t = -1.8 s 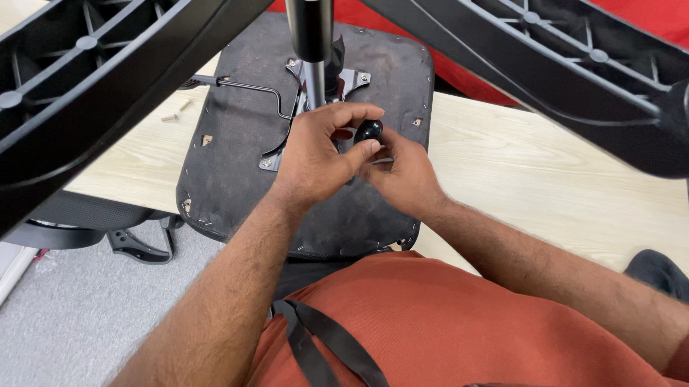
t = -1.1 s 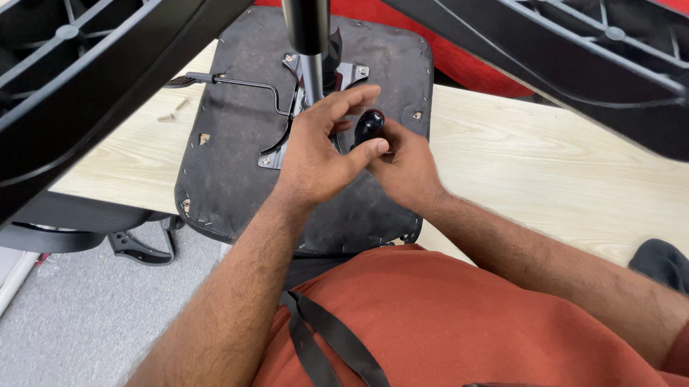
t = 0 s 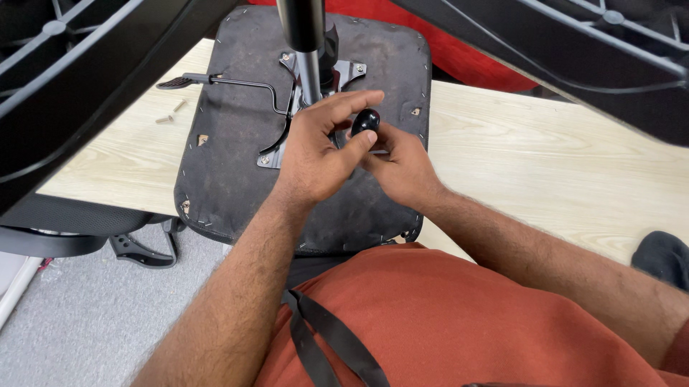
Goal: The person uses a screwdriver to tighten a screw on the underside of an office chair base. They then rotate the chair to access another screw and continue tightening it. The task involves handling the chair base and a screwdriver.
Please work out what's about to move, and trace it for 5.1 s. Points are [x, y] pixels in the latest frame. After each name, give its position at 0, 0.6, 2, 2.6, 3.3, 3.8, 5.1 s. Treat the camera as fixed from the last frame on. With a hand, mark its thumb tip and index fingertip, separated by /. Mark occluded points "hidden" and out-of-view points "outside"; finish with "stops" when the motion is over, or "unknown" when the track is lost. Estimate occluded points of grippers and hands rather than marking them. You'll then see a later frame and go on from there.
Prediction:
left hand: [371, 137]/[378, 96] [383, 143]/[367, 107] [370, 135]/[380, 99] [389, 150]/[370, 111] [376, 140]/[370, 109] [378, 141]/[379, 92] [383, 138]/[374, 111]

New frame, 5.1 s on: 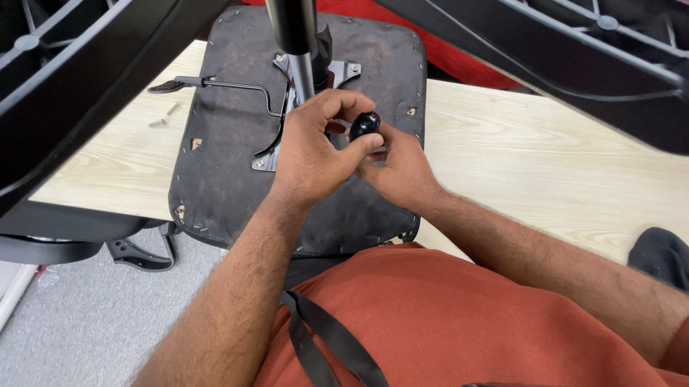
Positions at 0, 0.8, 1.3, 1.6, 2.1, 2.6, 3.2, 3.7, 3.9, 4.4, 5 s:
left hand: [377, 139]/[367, 111] [378, 132]/[370, 109] [379, 140]/[374, 91] [371, 135]/[370, 103] [385, 145]/[361, 106] [373, 135]/[368, 106] [369, 133]/[373, 91] [377, 141]/[365, 104] [369, 135]/[371, 89] [371, 136]/[363, 107] [371, 137]/[367, 103]
right hand: [349, 161]/[354, 138] [350, 157]/[353, 132] [352, 153]/[351, 138] [348, 161]/[352, 130] [353, 156]/[353, 134] [346, 157]/[350, 128] [353, 152]/[350, 135] [353, 153]/[353, 137] [353, 152]/[350, 136] [354, 151]/[356, 125] [349, 155]/[352, 129]

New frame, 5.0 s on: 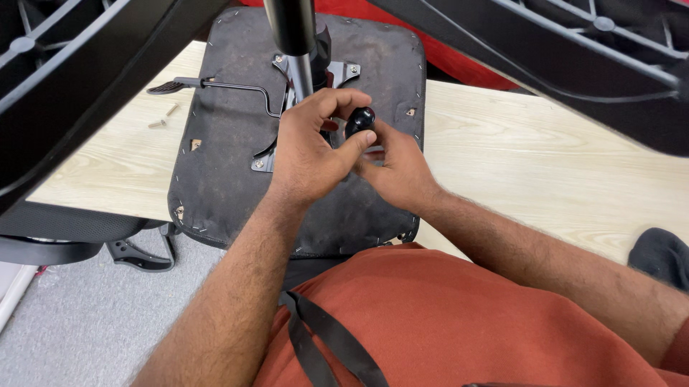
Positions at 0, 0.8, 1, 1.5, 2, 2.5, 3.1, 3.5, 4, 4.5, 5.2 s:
left hand: [369, 137]/[365, 103] [365, 134]/[366, 99] [373, 138]/[362, 105] [363, 134]/[370, 98] [373, 137]/[360, 94] [366, 134]/[361, 105] [363, 134]/[370, 96] [377, 135]/[361, 109] [366, 128]/[375, 88] [374, 138]/[366, 111] [372, 132]/[365, 104]

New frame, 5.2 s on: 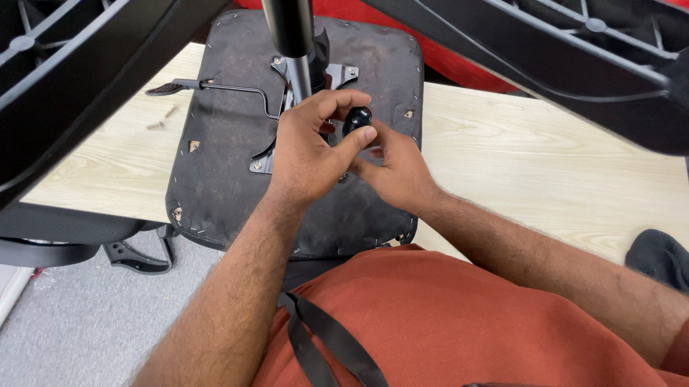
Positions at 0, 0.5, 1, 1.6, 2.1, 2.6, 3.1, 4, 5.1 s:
black-handled screwdriver: [356, 123] [366, 122] [361, 122] [361, 124] [359, 122] [366, 132] [373, 132] [370, 129] [349, 128]
short silver screw: hidden hidden hidden hidden [338, 174] [338, 174] [336, 172] [260, 139] [208, 31]
left hand: [371, 133]/[364, 104] [367, 140]/[368, 86] [363, 136]/[360, 104] [374, 136]/[367, 104] [372, 135]/[353, 105] [326, 185]/[325, 160] [340, 179]/[334, 169] [235, 110]/[270, 146] outside/[239, 53]
right hand: [345, 160]/[347, 130] [352, 148]/[354, 131] [347, 154]/[355, 124] [348, 154]/[350, 132] [351, 153]/[350, 142] [356, 149]/[354, 133] [360, 146]/[359, 132] [356, 149]/[357, 135] [333, 148]/[334, 139]

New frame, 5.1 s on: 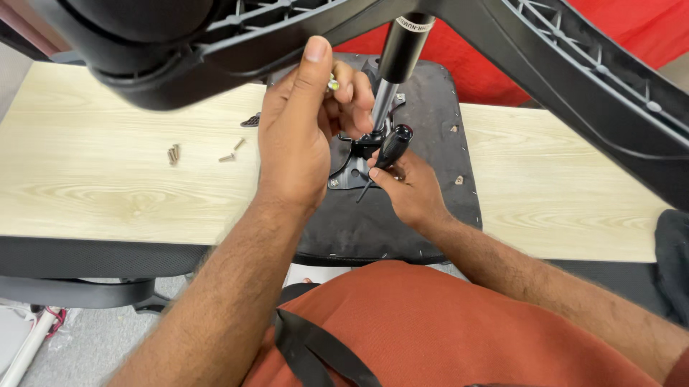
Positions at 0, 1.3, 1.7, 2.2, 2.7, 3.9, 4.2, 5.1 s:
black-handled screwdriver: [389, 154] [370, 160] [367, 157] [370, 156] [370, 157] [366, 158] [369, 157] [397, 157]
office chair seat with wheeled base: [369, 142] [369, 142] [369, 142] [369, 142] [369, 142] [369, 142] [369, 142] [342, 123]
short silver screw: [333, 84] [221, 168] [245, 168] [224, 169] [197, 163] [146, 129] stops
silver screw: [227, 158] [227, 158] [227, 158] [227, 158] [187, 151] [141, 126] stops
left hand: [310, 31]/[342, 98] [221, 184]/[205, 172] [230, 183]/[212, 169] [234, 174]/[234, 173] [217, 175]/[208, 167] [226, 184]/[213, 182] [229, 182]/[217, 180] [263, 178]/[242, 158]
right hand: [373, 172]/[373, 163] [353, 176]/[357, 166] [351, 173]/[354, 164] [352, 172]/[356, 162] [352, 173]/[356, 163] [348, 174]/[351, 166] [351, 172]/[354, 165] [389, 173]/[387, 167]

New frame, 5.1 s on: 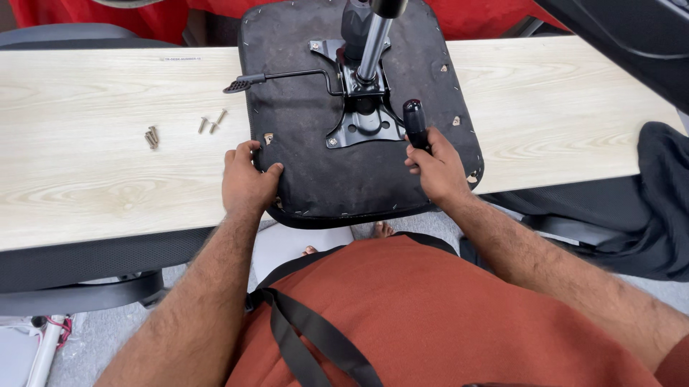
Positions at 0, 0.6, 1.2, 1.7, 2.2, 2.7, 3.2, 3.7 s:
black-handled screwdriver: [417, 129] [434, 132] [431, 154] [428, 151] [440, 174] [449, 149] [466, 158] [480, 160]
office chair seat with wheeled base: [364, 99] [332, 97] [314, 96] [315, 117] [333, 148] [355, 88] [361, 94] [345, 114]
left hand: [278, 167]/[253, 147] [343, 32]/outside outside outside outside outside outside outside
right hand: [411, 146]/[407, 141] [427, 148]/[437, 148] [418, 163]/[419, 164] [413, 159]/[413, 162] [416, 157]/[414, 167] [429, 140]/[421, 153] [464, 129]/[446, 152] [447, 161]/[454, 162]

